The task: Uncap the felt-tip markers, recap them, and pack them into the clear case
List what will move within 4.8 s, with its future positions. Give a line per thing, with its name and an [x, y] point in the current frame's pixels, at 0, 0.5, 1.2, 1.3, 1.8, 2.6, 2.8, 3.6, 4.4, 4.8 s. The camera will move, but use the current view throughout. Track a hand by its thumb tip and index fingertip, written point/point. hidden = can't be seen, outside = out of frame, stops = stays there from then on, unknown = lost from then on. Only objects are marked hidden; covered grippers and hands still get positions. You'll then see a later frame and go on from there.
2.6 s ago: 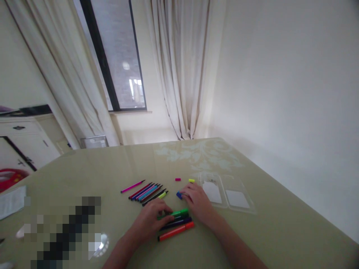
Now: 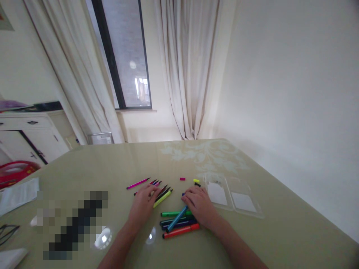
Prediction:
royal blue marker: [148, 189] [149, 189] [175, 194] [176, 195] [179, 202] [180, 208] stops
pink marker: [156, 189] [156, 189] [156, 189] [156, 189] [156, 189] [156, 189] [156, 190] [174, 194] [179, 198] [178, 199]
royal blue cap: [183, 195] [188, 190] [185, 193] [185, 194] [188, 200] [191, 206] [191, 206] [191, 206] hidden hidden
pink cap: hidden hidden [198, 197] [198, 197] [198, 197] [198, 194] [198, 194] [191, 189] [187, 196] [186, 197]
left hand: [159, 191]/[160, 193] [145, 190]/[147, 190] [169, 197]/[171, 195] [171, 198]/[173, 196] [176, 203]/[178, 203] [169, 199]/[170, 196] [152, 188]/[153, 188] [170, 196]/[172, 195] [173, 200]/[178, 198] [175, 201]/[176, 201]
right hand: [183, 197]/[183, 201] [188, 193]/[186, 192] [184, 193]/[182, 192] [183, 195]/[182, 194] [194, 184]/[190, 183] [198, 194]/[196, 196] [198, 196]/[196, 196] [189, 191]/[187, 189] [186, 196]/[186, 197] [185, 194]/[184, 195]

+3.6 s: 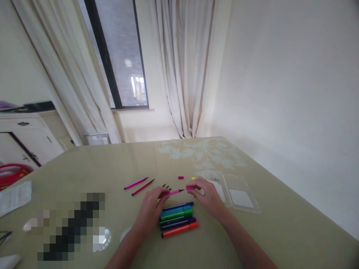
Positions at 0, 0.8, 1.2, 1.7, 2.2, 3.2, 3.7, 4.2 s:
pink marker: [172, 193] [177, 197] [177, 198] [173, 204] stops
magenta marker: [136, 184] [136, 184] [136, 184] [136, 184] [140, 184] [171, 186] [177, 191] [176, 201]
pink cap: [190, 188] [186, 194] [185, 196] [184, 202] [184, 202] [184, 202] [184, 202] hidden
magenta cap: [181, 178] [181, 178] [181, 178] [181, 177] [192, 181] [189, 184] [187, 190] [186, 200]
left hand: [168, 195]/[170, 194] [172, 199]/[177, 197] [173, 200]/[175, 200] [146, 188]/[151, 182] [133, 186]/[135, 185] [162, 188]/[162, 186] [167, 193]/[168, 190] [166, 199]/[167, 200]
right hand: [187, 189]/[186, 187] [184, 194]/[184, 195] [184, 193]/[183, 194] [183, 176]/[181, 177] [192, 183]/[190, 182] [187, 185]/[187, 184] [184, 191]/[184, 190] [195, 183]/[194, 187]

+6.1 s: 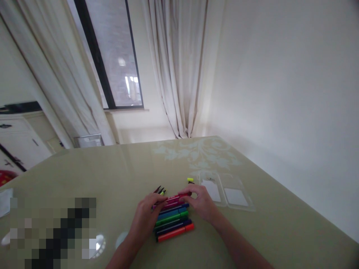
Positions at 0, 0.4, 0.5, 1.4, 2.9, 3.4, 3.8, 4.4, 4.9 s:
red marker: [173, 198] [173, 206] [167, 212] stops
brown marker: [154, 192] [154, 192] [154, 192] [154, 192] [146, 191] [165, 192] [173, 194] [173, 195] [170, 201]
red cap: [185, 194] [182, 201] [180, 206] [178, 206] hidden hidden hidden hidden hidden
brown cap: hidden [192, 187] [192, 187] [190, 188] [185, 188] [183, 187] [182, 191] [180, 192] hidden
left hand: [165, 200]/[168, 200] [166, 201]/[165, 205] [158, 195]/[159, 200] [151, 197]/[152, 195] [142, 194]/[145, 192] [160, 195]/[164, 192] [164, 197]/[169, 197] [166, 196]/[168, 195] [151, 193]/[154, 192]
right hand: [180, 195]/[178, 195] [176, 206]/[174, 204] [174, 210]/[172, 208] [192, 189]/[192, 190] [186, 189]/[184, 191] [183, 189]/[182, 190] [181, 192]/[180, 192] [186, 185]/[182, 186] [194, 188]/[190, 186]

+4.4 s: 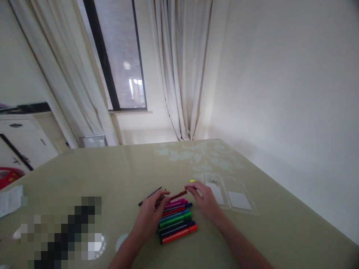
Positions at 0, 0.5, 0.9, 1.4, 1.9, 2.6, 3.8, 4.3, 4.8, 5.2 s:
navy marker: [177, 229] [177, 229] [177, 229] [177, 229] [177, 229] [177, 229] [177, 229] [177, 229] [177, 229] [184, 225]
bright green marker: [174, 220] [174, 220] [174, 220] [174, 220] [174, 220] [174, 220] [174, 220] [174, 220] [174, 220] [185, 216]
black marker: [150, 196] [154, 192] [157, 188] [172, 194] [175, 199] [173, 203] stops
yellow marker: [162, 196] [162, 196] [162, 196] [162, 196] [162, 196] [162, 196] [172, 194] [177, 196] [176, 201] [172, 201]
black cap: hidden [194, 188] [190, 187] [184, 192] [183, 196] hidden hidden hidden hidden hidden
yellow cap: [192, 181] [192, 181] [192, 181] [192, 181] [192, 181] [192, 180] [185, 191] [183, 195] [182, 198] hidden
left hand: [169, 197]/[171, 196] [154, 193]/[157, 193] [152, 192]/[154, 191] [164, 198]/[167, 196] [167, 201]/[171, 200] [166, 202]/[167, 204] [165, 198]/[168, 197] [170, 199]/[174, 200] [168, 199]/[171, 199] [195, 235]/[184, 196]
right hand: [189, 187]/[185, 188] [196, 190]/[192, 188] [189, 190]/[186, 190] [185, 192]/[182, 193] [185, 193]/[184, 194] [197, 187]/[190, 181] [186, 192]/[181, 191] [184, 194]/[182, 193] [198, 179]/[196, 181] [210, 176]/[208, 175]

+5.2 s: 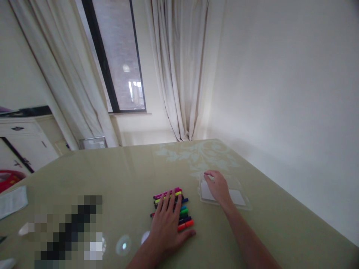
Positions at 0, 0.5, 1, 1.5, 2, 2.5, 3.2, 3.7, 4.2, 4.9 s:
orange marker: [179, 228] [175, 217] [161, 211] [159, 213] [161, 208] [155, 202] [163, 203] [172, 199] [181, 190] [189, 196]
navy marker: [181, 221] [177, 211] [162, 205] [160, 207] hidden hidden hidden [150, 205] stops
dark green marker: hidden hidden hidden [160, 204] hidden hidden hidden [149, 201] stops
bright green marker: [182, 212] [178, 204] [163, 199] [160, 200] [164, 196] [157, 191] [153, 195] [149, 198] stops
light blue marker: hidden hidden hidden [160, 197] hidden hidden hidden [148, 195] stops
magenta marker: [167, 194] [165, 189] [157, 183] [156, 183] [154, 183] [151, 178] stops
red marker: hidden hidden hidden [159, 195] hidden hidden hidden [147, 193] stops
yellow marker: [168, 197] [166, 192] [159, 185] [158, 186] [154, 187] [147, 184] stops
clear plastic case: [223, 191] [222, 190] [221, 190] [221, 190] [212, 193] [201, 192] [203, 197] stops
left hand: [192, 231]/[182, 195] [186, 212]/[176, 188] [161, 194]/[155, 181] [151, 185]/[149, 180] [171, 202]/[166, 183] [162, 197]/[158, 181] [164, 200]/[162, 201] [171, 194]/[173, 209] [179, 202]/[182, 202] [181, 220]/[189, 213]
right hand: [206, 174]/[205, 174] [216, 178]/[217, 174] [212, 179]/[213, 175] [210, 179]/[212, 176] [203, 182]/[203, 178] [195, 187]/[194, 181] [195, 183]/[191, 179] [175, 194]/[174, 195] [186, 182]/[185, 183] [191, 184]/[190, 181]

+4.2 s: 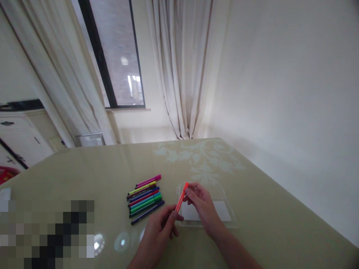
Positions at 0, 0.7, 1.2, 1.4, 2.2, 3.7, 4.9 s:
orange marker: [182, 197] [190, 203] [184, 207] stops
navy marker: [148, 212] [148, 212] [148, 212] [148, 212] [162, 210] [189, 205] [187, 208]
left hand: [179, 211]/[182, 209] [181, 229]/[189, 222] [179, 227]/[189, 220] [180, 227]/[188, 222] [157, 211]/[159, 209] [183, 230]/[193, 224] [183, 228]/[192, 222]
right hand: [187, 188]/[186, 189] [192, 189]/[191, 185] [185, 194]/[185, 188] [184, 199]/[182, 193] [185, 197]/[181, 195] [189, 193]/[186, 187] [189, 202]/[182, 198]

